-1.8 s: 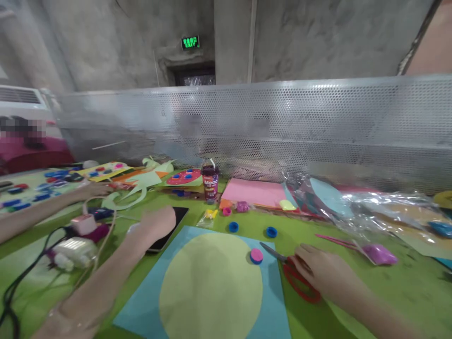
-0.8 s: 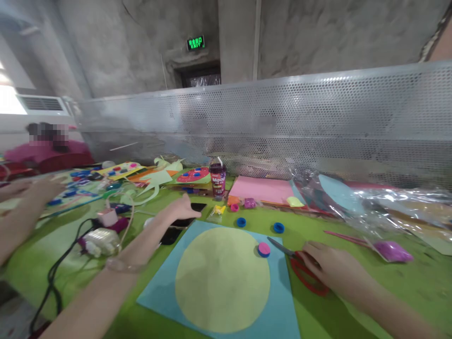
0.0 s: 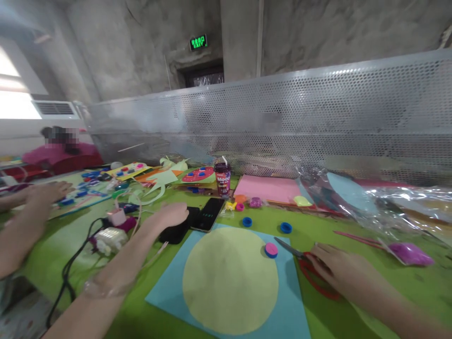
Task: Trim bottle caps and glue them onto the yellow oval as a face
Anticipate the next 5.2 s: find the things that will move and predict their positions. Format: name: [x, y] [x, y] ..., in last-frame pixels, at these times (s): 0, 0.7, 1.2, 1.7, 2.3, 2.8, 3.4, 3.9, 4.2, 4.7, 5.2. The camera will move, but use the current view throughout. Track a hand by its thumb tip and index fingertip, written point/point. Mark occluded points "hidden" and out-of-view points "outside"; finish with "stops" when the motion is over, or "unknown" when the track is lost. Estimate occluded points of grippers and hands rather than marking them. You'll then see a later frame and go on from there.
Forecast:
red-handled scissors: [305, 262] [311, 258] [310, 252] [304, 266] [304, 264] [307, 267] [309, 270] [314, 260] [308, 263] [309, 262] hidden
blue bottle cap with pink filling: [271, 250] [271, 250] [267, 225] [269, 230] [268, 232] [269, 234] [268, 232] [268, 225] [269, 230] [269, 229] [268, 238]
left hand: [190, 213]/[188, 208] [280, 268]/[278, 239] [271, 232]/[267, 217] [277, 236]/[267, 222] [275, 240]/[268, 225] [272, 241]/[267, 229] [272, 239]/[266, 228] [270, 231]/[272, 220] [268, 227]/[274, 224] [269, 229]/[272, 225] [267, 235]/[267, 235]
right hand: [311, 255]/[314, 264] [317, 262]/[317, 261] [307, 257]/[309, 257] [307, 271]/[305, 270] [311, 267]/[309, 264] [315, 269]/[312, 271] [312, 281]/[318, 291] [311, 265]/[316, 271] [315, 265]/[309, 260] [315, 265]/[311, 260] unknown

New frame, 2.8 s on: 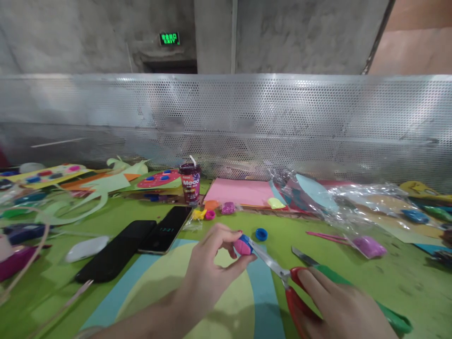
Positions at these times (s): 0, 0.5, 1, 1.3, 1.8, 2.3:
red-handled scissors: [290, 282] [291, 285] [296, 272] [289, 276] [290, 275] hidden
blue bottle cap with pink filling: [244, 246] [243, 243] [243, 234] [244, 240] [244, 239] [242, 252]
left hand: [248, 254]/[241, 240] [248, 252]/[241, 238] [245, 242]/[247, 227] [243, 237]/[250, 232] [244, 239]/[248, 234] [242, 249]/[242, 247]
right hand: [299, 285]/[295, 286] [296, 301]/[304, 315] [294, 278]/[299, 286] [297, 277]/[290, 272] [297, 277]/[292, 271] unknown

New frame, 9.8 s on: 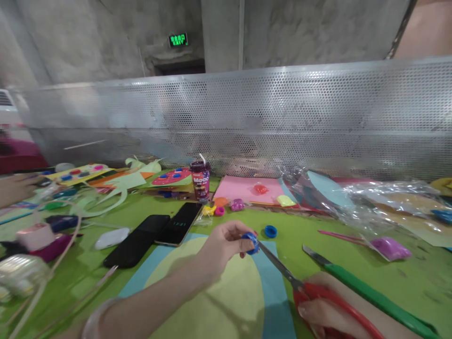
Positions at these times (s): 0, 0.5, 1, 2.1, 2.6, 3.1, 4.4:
red-handled scissors: hidden [306, 264] [305, 290] [305, 290] [305, 290] [304, 291] [296, 270]
blue bottle cap with pink filling: [250, 244] [244, 229] [246, 254] [241, 256] [243, 256] [249, 242] [247, 232]
small bag of red clay: [261, 189] [261, 189] [261, 189] [268, 235] [278, 209] [278, 223] [278, 223]
left hand: [258, 242]/[251, 237] [248, 226]/[245, 225] [253, 253]/[253, 242] [251, 230]/[246, 243] [250, 233]/[251, 234] [253, 245]/[255, 238] [253, 239]/[254, 225]

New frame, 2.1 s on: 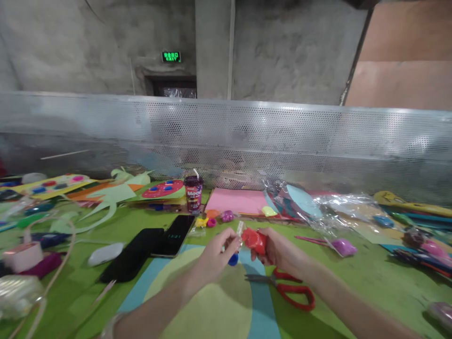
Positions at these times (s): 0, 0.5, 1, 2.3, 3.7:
red-handled scissors: [282, 286] [282, 286] [282, 286] [275, 269] [278, 282]
blue bottle cap with pink filling: [233, 259] [234, 260] [238, 248] [237, 239] [240, 242]
small bag of red clay: [254, 241] [261, 218] [261, 230] stops
left hand: [240, 237]/[236, 248] [240, 240]/[240, 241] [241, 250]/[243, 244] [242, 244]/[243, 233] [244, 248]/[245, 233]
right hand: [256, 229]/[253, 246] [264, 216]/[257, 220] [294, 292]/[293, 282] [278, 270]/[275, 267] [274, 285]/[289, 296]

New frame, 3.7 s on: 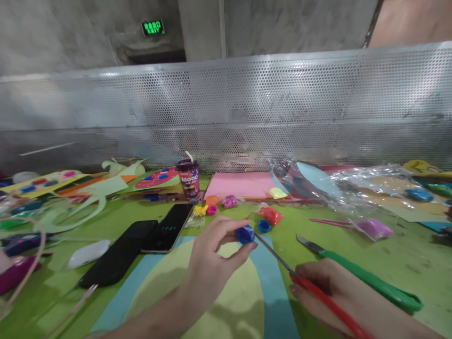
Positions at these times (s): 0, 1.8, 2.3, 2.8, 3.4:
red-handled scissors: [298, 280] hidden hidden [324, 253] [297, 274]

